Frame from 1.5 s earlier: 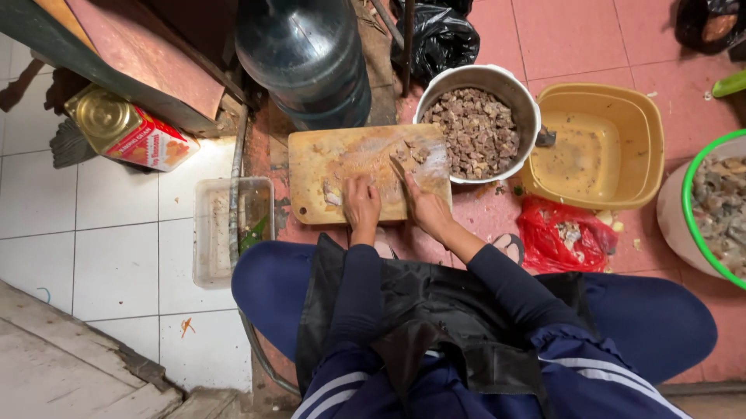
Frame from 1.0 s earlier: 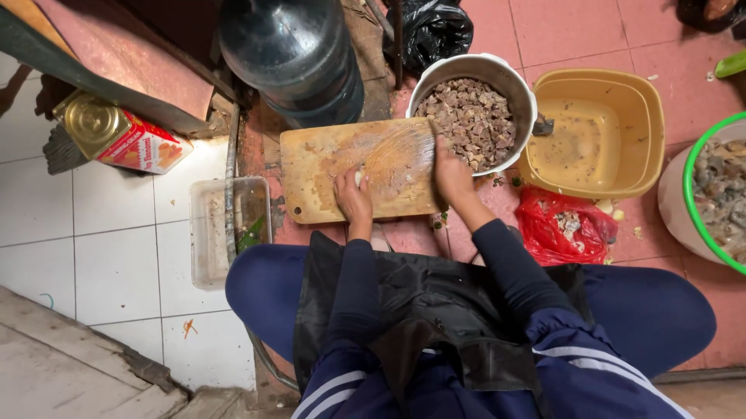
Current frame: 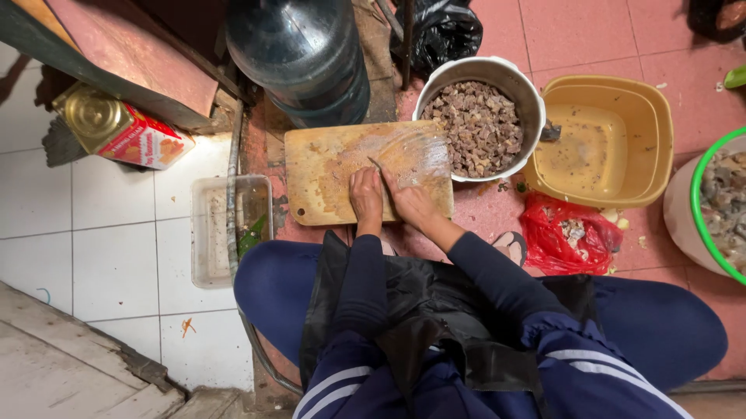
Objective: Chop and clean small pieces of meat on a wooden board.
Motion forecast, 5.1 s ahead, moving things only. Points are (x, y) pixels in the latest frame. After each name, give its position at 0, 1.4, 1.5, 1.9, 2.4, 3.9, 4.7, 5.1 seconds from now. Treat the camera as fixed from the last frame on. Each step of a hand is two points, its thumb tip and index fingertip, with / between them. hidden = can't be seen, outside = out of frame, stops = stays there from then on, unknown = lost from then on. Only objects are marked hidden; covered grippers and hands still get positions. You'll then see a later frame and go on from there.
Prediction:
kitchen knife with red handle: (378, 166) (375, 172) (395, 165) (367, 176) (421, 155) (404, 166) (414, 165) (396, 174)
pale piece of meat: (377, 172) hidden hidden (365, 169) (375, 171) (394, 167) stops
left hand: (376, 173)/(376, 170) (370, 181)/(370, 175) (370, 181)/(371, 175) (370, 185)/(364, 177) (372, 176)/(366, 170) (403, 170)/(394, 158) (399, 172)/(386, 160) (392, 174)/(390, 170)
right hand: (401, 194)/(386, 168) (396, 197)/(383, 171) (413, 192)/(400, 165) (396, 197)/(376, 177) (426, 188)/(417, 143) (421, 192)/(410, 168) (431, 195)/(423, 170) (422, 205)/(406, 180)

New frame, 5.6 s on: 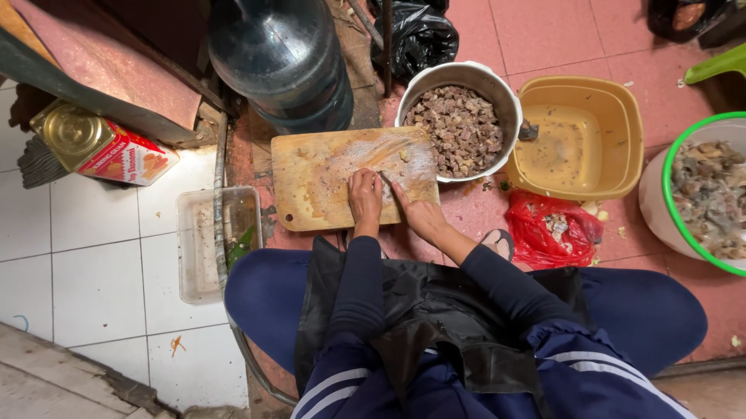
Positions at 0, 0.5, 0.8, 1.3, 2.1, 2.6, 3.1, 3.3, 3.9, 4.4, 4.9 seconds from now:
kitchen knife with red handle: (386, 178) (378, 176) (368, 169) (370, 168) (483, 115) (636, 108) (630, 164) (641, 178) (660, 197) (675, 199) (683, 198)
dark gray piece of meat: (528, 132) (528, 132) (528, 132) (528, 132) (528, 132) (540, 124) (510, 145) (530, 141) (600, 198) (607, 200) (607, 203)
pale piece of meat: (379, 176) (372, 175) (369, 174) (364, 167) hidden hidden hidden hidden hidden hidden hidden
left hand: (378, 177)/(376, 175) (371, 183)/(372, 176) (375, 183)/(375, 176) (374, 180)/(373, 177) (373, 164)/(363, 157) (542, 131)/(552, 110) (515, 137)/(509, 139) (545, 149)/(535, 137) (621, 207)/(619, 184) (615, 188)/(614, 186) (615, 191)/(614, 188)
right hand: (412, 210)/(395, 183) (410, 200)/(390, 179) (395, 196)/(378, 173) (390, 195)/(378, 170) (501, 134)/(489, 114) (621, 136)/(649, 102) (613, 183)/(643, 160) (625, 191)/(637, 181) (629, 204)/(632, 198) (642, 205)/(642, 201) (649, 204)/(648, 199)

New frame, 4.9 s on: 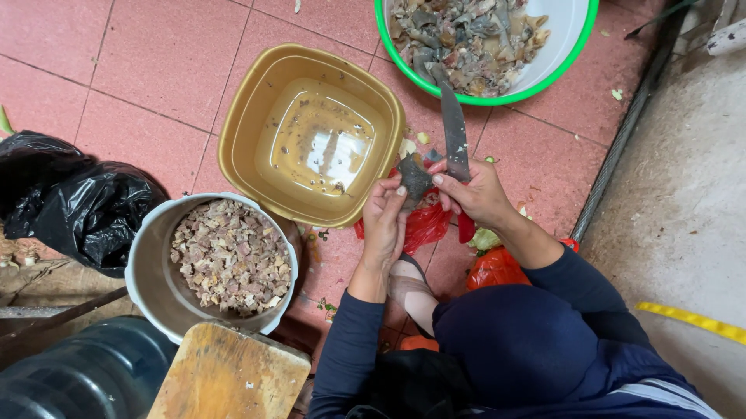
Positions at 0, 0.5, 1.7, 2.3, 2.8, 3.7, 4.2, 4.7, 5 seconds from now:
kitchen knife with red handle: (455, 137) (449, 148) (381, 211) (369, 200) (381, 211) (376, 200) (389, 202) (401, 190) (404, 190)
dark gray piece of meat: (415, 179) (411, 178) (378, 189) (386, 198) (388, 198) (392, 205) (392, 209) (402, 203) (401, 205)
left hand: (402, 189)/(399, 184) (423, 192)/(384, 158) (342, 222)/(371, 172) (347, 204)/(380, 179) (337, 214)/(385, 177) (353, 191)/(393, 187) (352, 194)/(391, 186) (394, 202)/(393, 193) (393, 209)/(395, 192)
right hand: (437, 177)/(432, 171) (429, 182)/(425, 163) (409, 220)/(388, 183) (399, 211)/(383, 184) (414, 217)/(390, 185) (416, 212)/(392, 188) (416, 214)/(397, 191) (424, 205)/(409, 198) (429, 205)/(412, 196)

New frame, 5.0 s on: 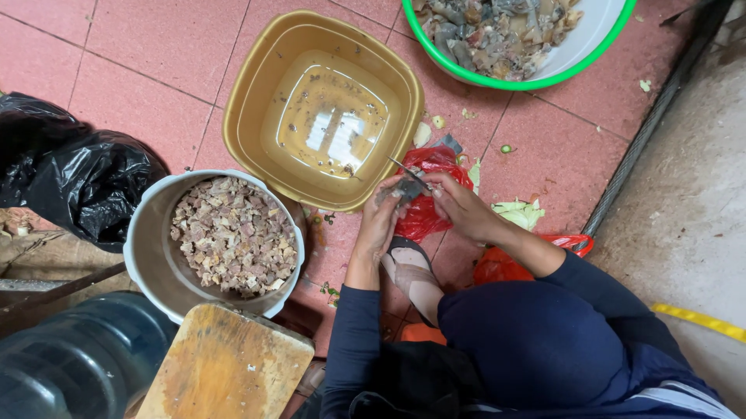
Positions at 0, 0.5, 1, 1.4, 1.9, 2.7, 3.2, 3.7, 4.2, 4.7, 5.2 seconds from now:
kitchen knife with red handle: (411, 175) (405, 178) (402, 186) (416, 179) (413, 181) (418, 180) (423, 166) (437, 159) (431, 176) (406, 191) (432, 164)
dark gray piece of meat: (406, 190) (409, 194) (400, 191) (402, 195) (401, 198) (410, 197) (408, 191) (389, 194) (397, 187) (399, 198) (403, 198)
left hand: (399, 194)/(401, 176) (400, 198)/(401, 183) (402, 196)/(396, 180) (400, 204)/(399, 183) (417, 207)/(404, 186) (417, 209)/(390, 167) (414, 206)/(379, 164) (391, 207)/(369, 173) (398, 202)/(370, 168) (415, 211)/(394, 173) (393, 205)/(394, 177)
right hand: (437, 191)/(419, 181) (435, 194)/(413, 184) (430, 208)/(414, 182) (440, 198)/(420, 182) (439, 200)/(421, 183) (441, 198)/(424, 182) (447, 185)/(431, 170) (456, 170)/(436, 164) (443, 190)/(430, 160) (422, 203)/(422, 198) (439, 182)/(440, 180)

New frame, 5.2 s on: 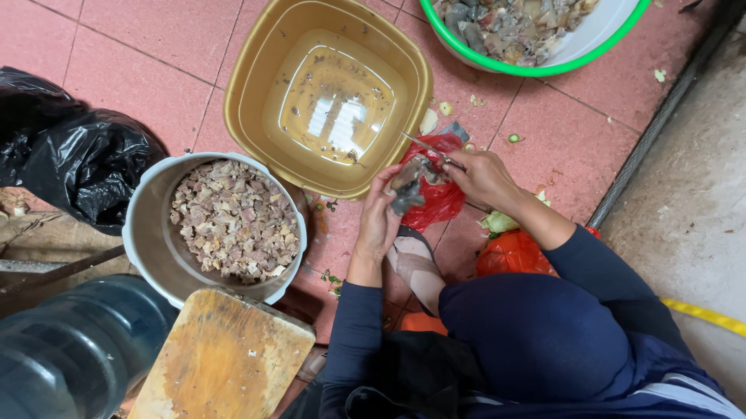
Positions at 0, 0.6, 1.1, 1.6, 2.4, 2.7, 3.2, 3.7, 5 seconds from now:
kitchen knife with red handle: (437, 152) (399, 204) (408, 177) (399, 190) (407, 196) (410, 182) (400, 186) (422, 165) (407, 199)
dark gray piece of meat: (407, 186) (398, 191) (408, 194) (404, 193) (396, 186) (391, 175) (404, 200) (408, 197) (407, 205)
left hand: (397, 193)/(399, 164) (381, 219)/(400, 164) (385, 178)/(409, 180) (373, 183)/(401, 174) (354, 202)/(385, 161) (382, 179)/(371, 162) (423, 202)/(395, 200) (427, 202)/(400, 199) (389, 190)/(403, 178)
right hand: (444, 171)/(445, 169) (433, 207)/(407, 181) (429, 183)/(421, 171) (424, 200)/(403, 178) (442, 206)/(418, 180) (436, 197)/(415, 174) (436, 199)/(421, 163) (448, 186)/(429, 159) (440, 204)/(413, 179)

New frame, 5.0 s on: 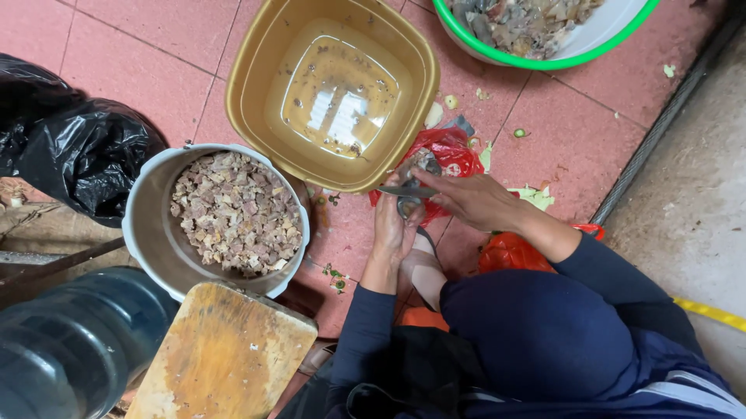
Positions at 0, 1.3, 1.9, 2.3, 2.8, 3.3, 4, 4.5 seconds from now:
kitchen knife with red handle: (408, 192) (410, 182) (409, 187) (399, 182) (426, 124) (400, 127) (346, 210) (387, 187)
dark gray piece of meat: (408, 198) (401, 194) (401, 178) (399, 178) (307, 223) outside (338, 197) (377, 192)
left hand: (390, 182)/(404, 171) (426, 193)/(395, 185) (393, 186)/(383, 177) (393, 180)/(388, 174) (287, 230)/(289, 235) outside (350, 210)/(329, 207) (391, 196)/(371, 193)
right hand: (442, 197)/(415, 172) (437, 197)/(419, 166) (430, 204)/(423, 161) (426, 197)/(410, 175) (445, 154)/(441, 125) (420, 151)/(432, 141) (374, 225)/(353, 195) (410, 201)/(399, 169)

